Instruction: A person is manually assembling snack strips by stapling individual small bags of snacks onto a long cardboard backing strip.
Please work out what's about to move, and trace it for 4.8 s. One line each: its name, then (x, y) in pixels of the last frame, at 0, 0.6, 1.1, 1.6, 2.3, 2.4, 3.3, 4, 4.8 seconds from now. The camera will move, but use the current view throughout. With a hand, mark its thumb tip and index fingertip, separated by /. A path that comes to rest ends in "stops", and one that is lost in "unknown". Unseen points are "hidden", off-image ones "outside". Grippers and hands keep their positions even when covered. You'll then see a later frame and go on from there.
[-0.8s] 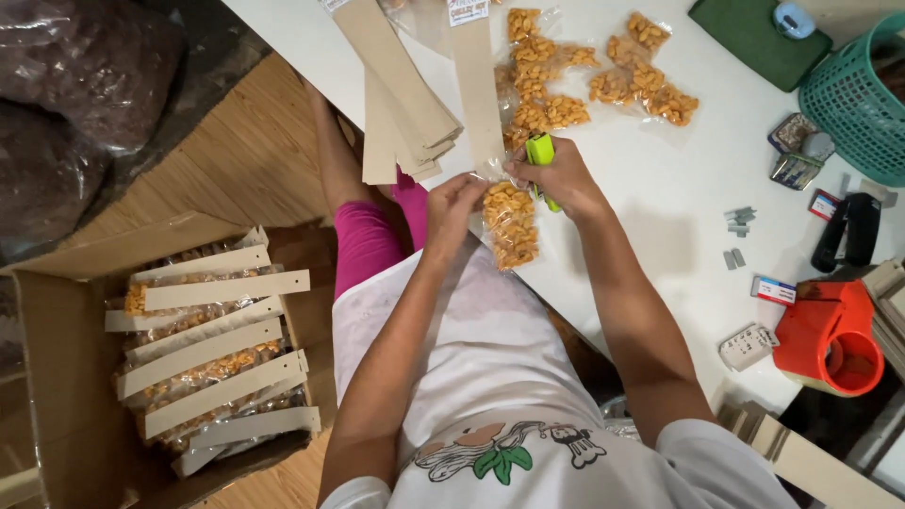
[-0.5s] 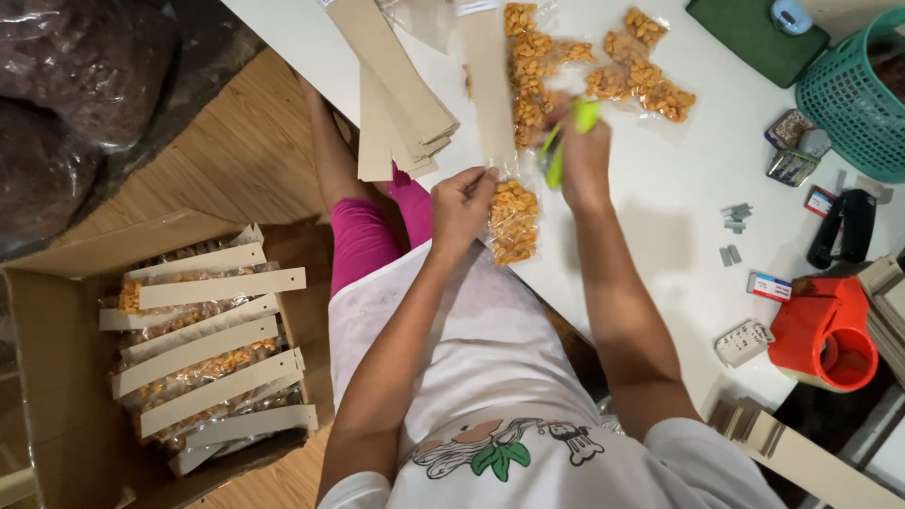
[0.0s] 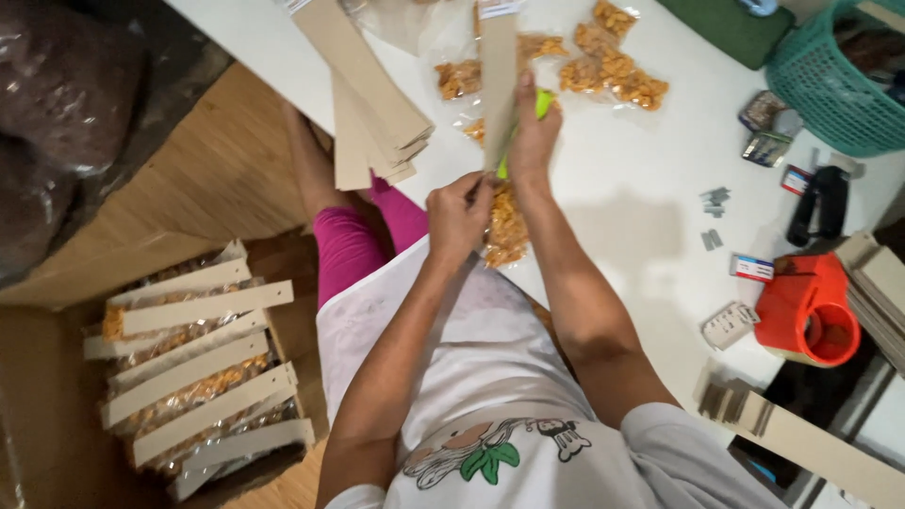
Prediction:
lime green stapler: (526, 127) (648, 121) (526, 126) (524, 127) (505, 111) (537, 90) (517, 133) (520, 104) (560, 140)
labelled cardboard strip with snack bags: (499, 120) (453, 126) (463, 121) (454, 125) (465, 131) (447, 131) (455, 132) (490, 131) (454, 138)
small bag of orange snacks: (643, 91) (639, 95) (489, 188) (483, 194) (490, 197) (482, 197) (495, 218) (508, 223) (501, 225)
small bag of orange snacks: (581, 75) (581, 75) (581, 75) (581, 75) (581, 75) (581, 75) (481, 182) (500, 191) (482, 193)
small bag of orange snacks: (544, 101) (544, 101) (544, 101) (544, 101) (544, 101) (544, 101) (544, 101) (544, 101) (511, 160)
left hand: (486, 182)/(497, 180) (457, 174)/(456, 168) (450, 171)/(463, 163) (464, 164)/(476, 177) (462, 169)/(471, 171) (454, 169)/(458, 197) (458, 158)/(466, 163) (479, 170)/(497, 166) (453, 163)/(454, 155)
right hand: (526, 75)/(513, 100) (636, 132)/(656, 110) (500, 150)/(498, 129) (493, 117)/(505, 107) (490, 69)/(482, 99) (510, 95)/(542, 65) (476, 149)/(481, 125) (512, 53)/(494, 82) (522, 161)/(536, 152)

